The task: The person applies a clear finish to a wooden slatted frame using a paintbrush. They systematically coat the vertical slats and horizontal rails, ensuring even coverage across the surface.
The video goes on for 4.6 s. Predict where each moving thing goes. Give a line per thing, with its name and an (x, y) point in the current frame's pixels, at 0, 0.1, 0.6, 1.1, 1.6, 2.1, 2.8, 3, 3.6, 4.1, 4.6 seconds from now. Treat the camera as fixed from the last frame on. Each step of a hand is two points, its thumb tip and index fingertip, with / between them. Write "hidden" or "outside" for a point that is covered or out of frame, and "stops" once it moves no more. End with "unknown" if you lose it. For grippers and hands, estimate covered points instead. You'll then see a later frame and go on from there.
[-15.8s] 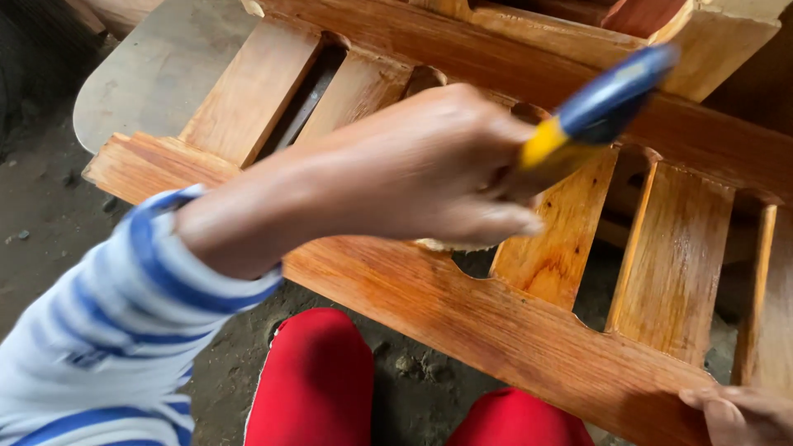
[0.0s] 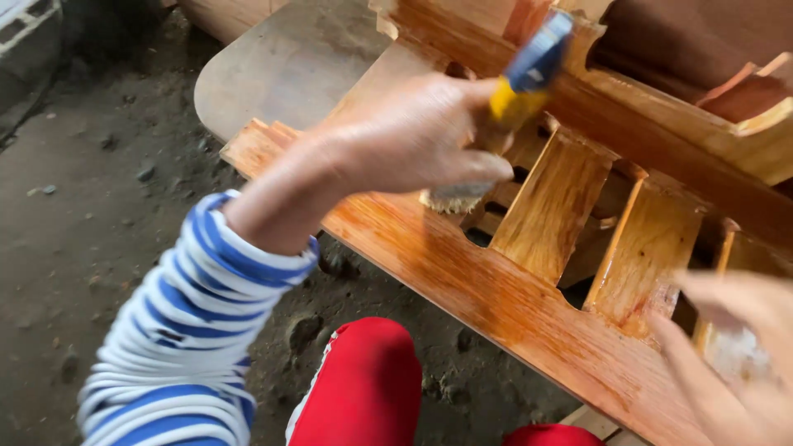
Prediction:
paintbrush with yellow and blue handle: (506, 114) (527, 135) (549, 144) (533, 112) (577, 54) (476, 194) (559, 70) (517, 122) (587, 33) (555, 155) (579, 118)
left hand: (498, 172)/(497, 148) (510, 188)/(523, 144) (478, 188)/(456, 91) (366, 148)/(356, 110) (283, 134)/(301, 136) (267, 135)/(293, 142) (245, 147)/(281, 146) (241, 146)/(280, 145) stops
right hand: (649, 320)/(684, 274) (567, 271)/(633, 165) (500, 159)/(493, 141) (472, 150)/(471, 134) (531, 73)/(547, 63) (434, 199)/(432, 176) (514, 83)/(524, 80) (468, 154)/(469, 143) (540, 39)/(557, 30) (505, 168)/(511, 150) (541, 133)/(549, 131)

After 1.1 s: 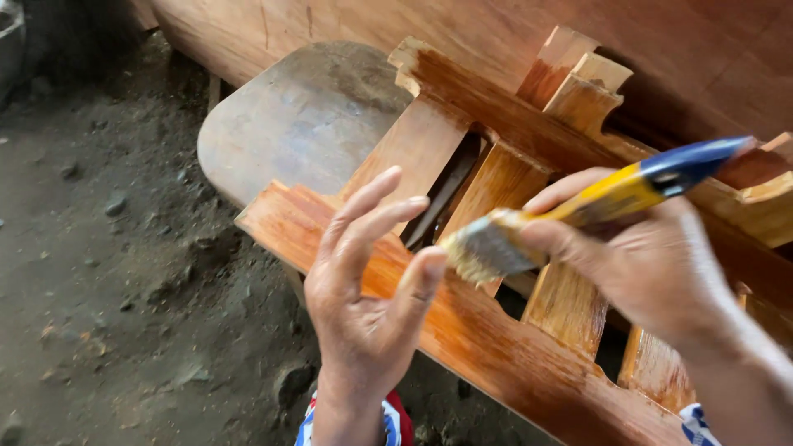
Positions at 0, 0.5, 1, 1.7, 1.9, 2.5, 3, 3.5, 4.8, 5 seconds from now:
paintbrush with yellow and blue handle: (592, 204) (612, 133) (532, 286) (600, 151) (568, 207) (628, 117) (603, 239) (618, 197) (575, 203) (583, 171)
left hand: (436, 255)/(417, 205) (327, 222)/(342, 221) (308, 223)/(333, 226) (285, 241)/(320, 232) (283, 242)/(319, 231) (277, 245)/(311, 230) (278, 238)/(315, 227) (275, 243)/(313, 228) (255, 316)/(283, 278) (251, 312)/(279, 272)
right hand: (524, 236)/(520, 217) (564, 145)/(579, 137) (483, 287)/(478, 259) (551, 157)/(561, 155) (514, 235)/(512, 221) (577, 116)/(595, 109) (547, 246)/(551, 226) (577, 208)/(584, 205) (532, 216)/(537, 206) (544, 180)/(551, 180)

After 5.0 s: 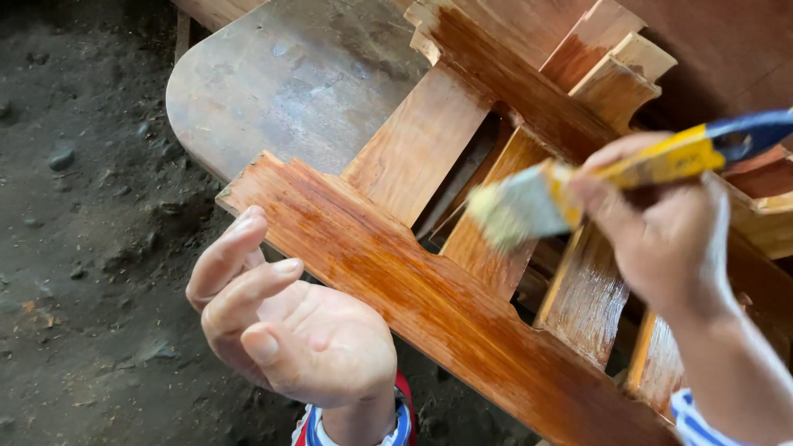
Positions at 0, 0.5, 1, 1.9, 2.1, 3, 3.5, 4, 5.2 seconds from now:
paintbrush with yellow and blue handle: (629, 170) (635, 175) (651, 185) (692, 295) (634, 247) (675, 120) (604, 254) (659, 120) (620, 160)
left hand: (252, 338)/(285, 279) (251, 343)/(296, 272) (249, 341)/(293, 274) (249, 340)/(294, 271) (253, 338)/(298, 269) (253, 340)/(302, 271) (245, 349)/(296, 277) (256, 341)/(300, 271) (250, 331)/(299, 264)
right hand: (584, 177)/(589, 176) (572, 174)/(585, 170) (594, 186)/(614, 183) (653, 299)/(661, 275) (588, 263)/(589, 245) (631, 117)/(657, 120) (550, 269)/(559, 236) (601, 121)/(630, 118) (576, 154)/(595, 144)

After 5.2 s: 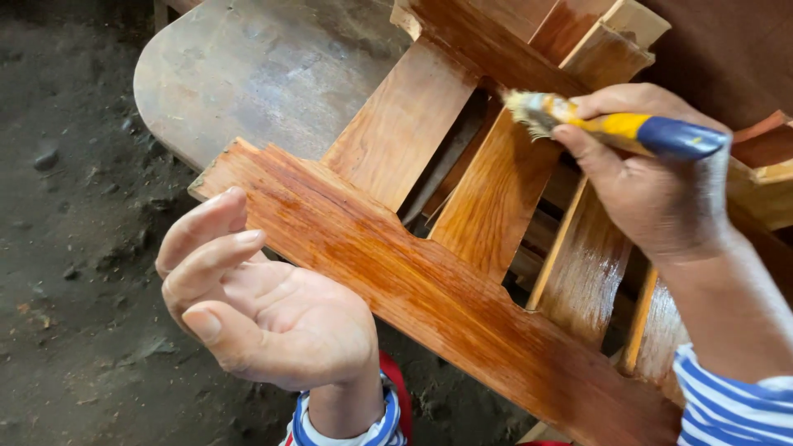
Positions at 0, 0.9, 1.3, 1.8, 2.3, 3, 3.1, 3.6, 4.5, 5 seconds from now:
paintbrush with yellow and blue handle: (605, 128) (569, 248) (648, 92) (603, 285) (672, 98) (592, 199) (609, 149) (622, 174) (668, 176) (628, 196)
right hand: (559, 123)/(579, 111) (501, 273)/(508, 242) (597, 91)/(621, 90) (532, 298)/(540, 260) (615, 89)/(644, 91) (517, 232)/(529, 211) (538, 173)/(550, 169) (560, 182)/(581, 165) (620, 184)/(633, 173) (562, 216)/(579, 194)

